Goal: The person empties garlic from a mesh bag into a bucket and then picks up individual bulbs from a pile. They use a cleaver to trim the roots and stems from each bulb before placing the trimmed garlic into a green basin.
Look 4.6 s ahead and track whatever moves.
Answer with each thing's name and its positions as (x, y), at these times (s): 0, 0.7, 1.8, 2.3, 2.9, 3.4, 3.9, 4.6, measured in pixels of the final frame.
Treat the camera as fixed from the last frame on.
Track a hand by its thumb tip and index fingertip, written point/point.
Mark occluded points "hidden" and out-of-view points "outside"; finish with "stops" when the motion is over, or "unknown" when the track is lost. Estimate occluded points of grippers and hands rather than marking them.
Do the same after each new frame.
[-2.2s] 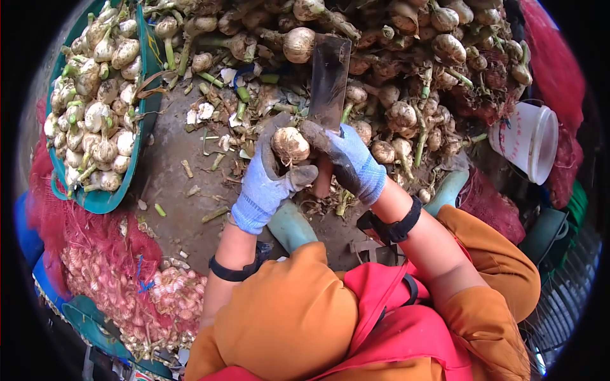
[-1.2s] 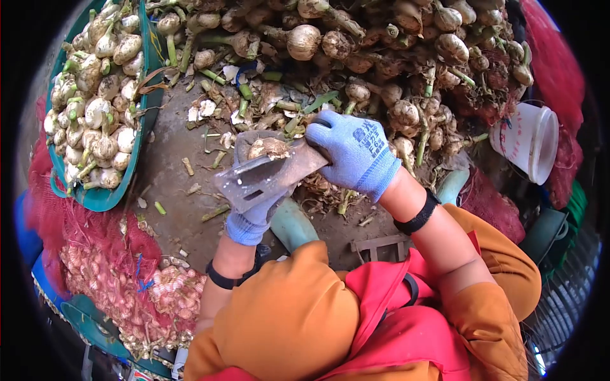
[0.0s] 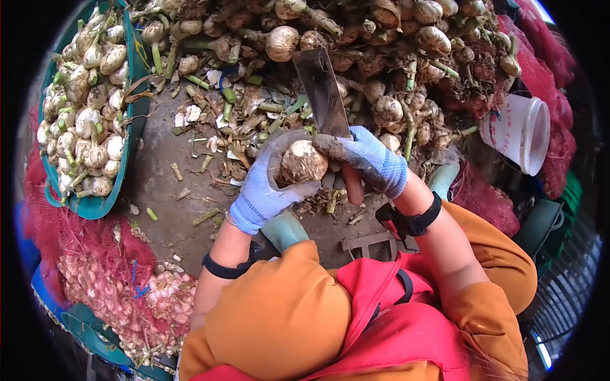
cleaver with wooden handle: (324, 100) (289, 128) (271, 157) (264, 184) (309, 89) (256, 108) (282, 146) (261, 171)
garlic bulb: (303, 162) (277, 186) hidden hidden hidden hidden hidden hidden
garlic bulb: (336, 89) (336, 89) (281, 129) (266, 147) (282, 149) (86, 139) (115, 140) (115, 140)
garlic bulb: (282, 43) (282, 43) (282, 43) (282, 43) (282, 43) (282, 43) (268, 126) (255, 149)
left hand: (312, 187)/(301, 138) (284, 206)/(277, 164) (283, 162)/(267, 130) (285, 170)/(256, 128) (308, 167)/(275, 114) (91, 173)/(122, 117) (283, 157)/(268, 120) (275, 178)/(259, 145)
right hand: (322, 149)/(326, 157) (321, 145)/(319, 133) (308, 161)/(307, 143) (310, 164)/(304, 143) (307, 135)/(308, 139) (289, 115)/(294, 98) (296, 177)/(306, 163) (299, 157)/(295, 138)

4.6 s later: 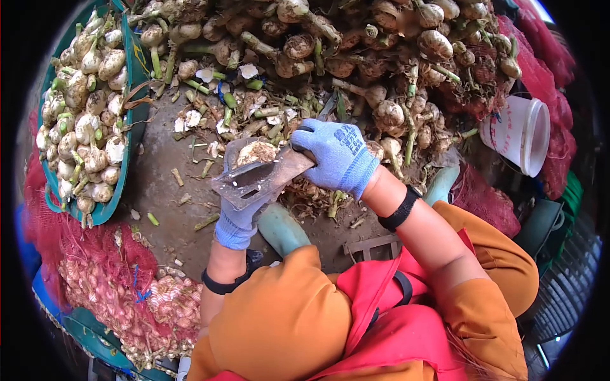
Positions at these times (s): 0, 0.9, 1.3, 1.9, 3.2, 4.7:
cleaver with wooden handle: (263, 178) (327, 77) (278, 193) (269, 178) (328, 92) (277, 87)
garlic bulb: (256, 156) (75, 167) hidden hidden hidden hidden
garlic bulb: (376, 95) (379, 91) (273, 142) (266, 155) hidden hidden
garlic bulb: (388, 114) (388, 114) (388, 114) (388, 114) (284, 150) (112, 139)
left hand: (277, 184)/(261, 151) (86, 195)/(106, 128) (292, 161)/(276, 133) (280, 189)/(270, 162) (309, 172)/(287, 129) (172, 137)/(207, 107)
right hand: (301, 163)/(297, 144) (331, 104)/(338, 83) (302, 211)/(310, 198) (313, 162)/(309, 144) (317, 149)/(318, 148) (302, 110)/(305, 96)

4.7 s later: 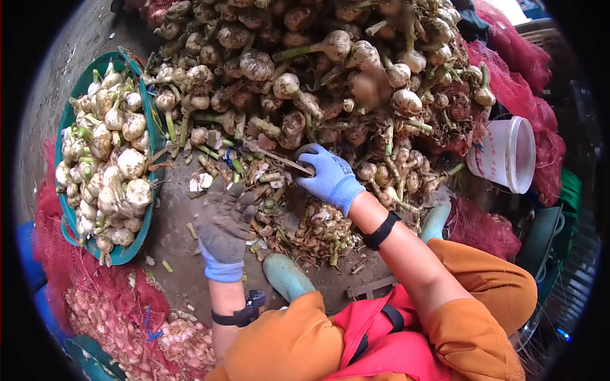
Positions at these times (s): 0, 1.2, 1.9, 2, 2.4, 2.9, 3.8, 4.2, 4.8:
cleaver with wooden handle: (276, 158) (301, 160) (240, 171) (245, 237) (264, 241) (297, 155) (285, 200) (274, 236) (281, 177)
garlic bulb: (287, 86) (284, 215) hidden hidden hidden hidden hidden hidden hidden
garlic bulb: hidden hidden hidden (251, 187) (257, 214) (278, 224) hidden hidden hidden
garlic bulb: hidden hidden hidden hidden hidden hidden (251, 200) (262, 214) (277, 226)
left hand: (195, 201)/(221, 177) (307, 239)/(262, 183) (210, 200)/(232, 185) (261, 210)/(266, 200) (264, 219)/(252, 198) (306, 242)/(274, 195) (266, 214)/(253, 190) (287, 233)/(249, 199) (287, 231)/(273, 195)
right hand: (298, 177)/(300, 164) (297, 191)/(294, 194) (266, 191)/(267, 177) (269, 240)/(271, 227) (301, 226)/(293, 208) (294, 195)/(293, 193) (291, 234)/(298, 223) (308, 216)/(299, 199) (299, 213)/(299, 200)

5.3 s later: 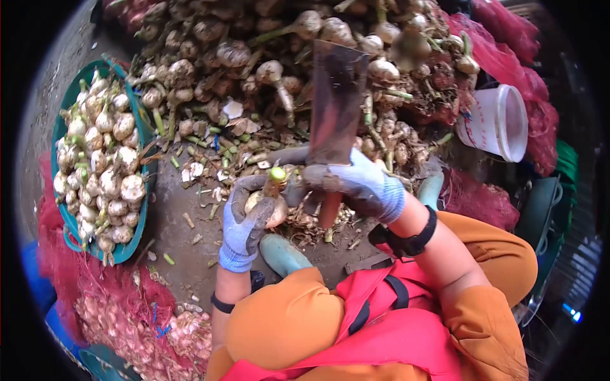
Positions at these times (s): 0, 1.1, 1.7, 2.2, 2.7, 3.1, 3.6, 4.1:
cleaver with wooden handle: (335, 110) (521, 278) hidden hidden (436, 172) (416, 212) (416, 217) (422, 198)
garlic bulb: hidden hidden (373, 204) (373, 204) (371, 205) (420, 199) (401, 211) (417, 221)
left hand: (270, 204)/(265, 181) (521, 264)/(533, 240) (380, 251)/(374, 245) (405, 265)/(394, 265) (378, 213)/(354, 195) (425, 222)/(410, 191) (412, 235)/(394, 212) (416, 213)/(403, 199)
right hand: (308, 174)/(286, 173) (516, 275)/(513, 271) (436, 285)/(433, 284) (456, 258)/(454, 258) (443, 187)/(442, 178) (432, 205)/(432, 194) (432, 203)/(431, 193) (438, 199)/(437, 189)

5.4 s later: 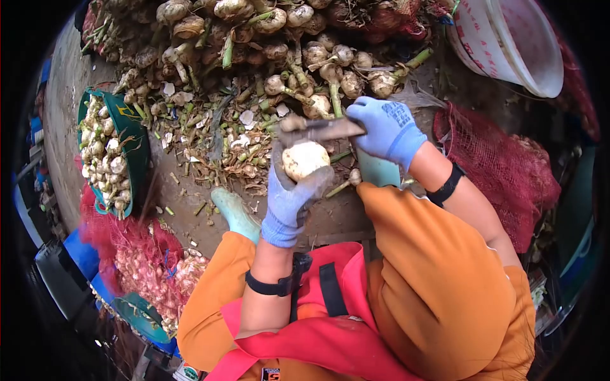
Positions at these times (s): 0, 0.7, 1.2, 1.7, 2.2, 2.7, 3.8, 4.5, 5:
cleaver with wooden handle: (319, 130) (354, 89) (350, 111) (315, 147) (344, 87) (321, 107) (350, 96) (385, 69) (361, 92)
garlic bulb: (306, 161) (78, 180) hidden hidden hidden hidden hidden hidden hidden
garlic bulb: (274, 85) (274, 85) (280, 91) (294, 127) (302, 159) (274, 152) hidden hidden hidden
garlic bulb: hidden hidden hidden (287, 62) (287, 62) (287, 62) (289, 83) (329, 158) (185, 143)
left hand: (321, 177)/(299, 139) (100, 178)/(111, 131) (292, 99)/(266, 83) (317, 145)/(291, 113) (322, 175)/(299, 135) (290, 142)/(277, 127) (295, 96)/(289, 72) (357, 174)/(325, 131) (151, 148)/(171, 113)
right hand: (357, 131)/(355, 121) (368, 119)/(368, 119) (364, 138)/(366, 134) (357, 141)/(353, 124) (377, 110)/(379, 104) (350, 129)/(351, 120) (367, 123)/(371, 113) (392, 99)/(392, 91) (380, 118)/(382, 120)

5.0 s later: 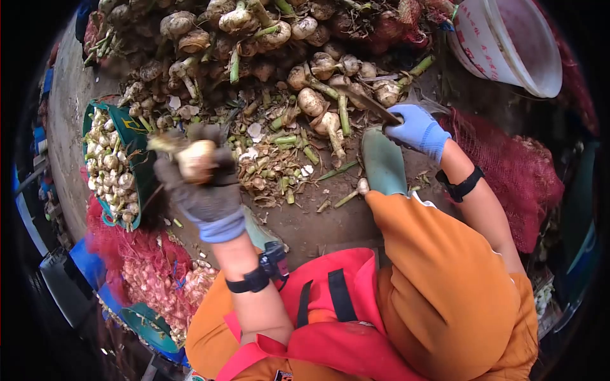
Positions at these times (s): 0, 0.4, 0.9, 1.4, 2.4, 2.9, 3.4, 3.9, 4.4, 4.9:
cleaver with wooden handle: (367, 103) (355, 106) (335, 119) (326, 179) (366, 124) (459, 112) (554, 242) (364, 146) (338, 187) (342, 92)
garlic bulb: (312, 101) (320, 101) (317, 130) (317, 147) (328, 172) (433, 153) (558, 268) hidden hidden hidden
garlic bulb: (327, 123) (327, 123) (327, 123) (327, 123) (327, 123) (327, 123) (318, 138) (352, 141) (328, 159) (332, 161)
left hand: (163, 165)/(182, 130) (320, 117)/(301, 86) (315, 142)/(313, 119) (337, 176)/(314, 137) (340, 171)/(327, 158) (355, 154)/(341, 115) (330, 152)/(317, 117) (368, 164)/(346, 125) (338, 192)/(323, 160) (344, 167)/(317, 125)
right hand: (387, 128)/(388, 130) (375, 137)/(380, 139) (370, 140)/(371, 127) (370, 155)/(362, 137) (401, 133)/(397, 123) (447, 171)/(434, 169) (539, 260)/(536, 263) (402, 158)/(405, 138) (381, 169)/(377, 152) (347, 142)/(347, 142)

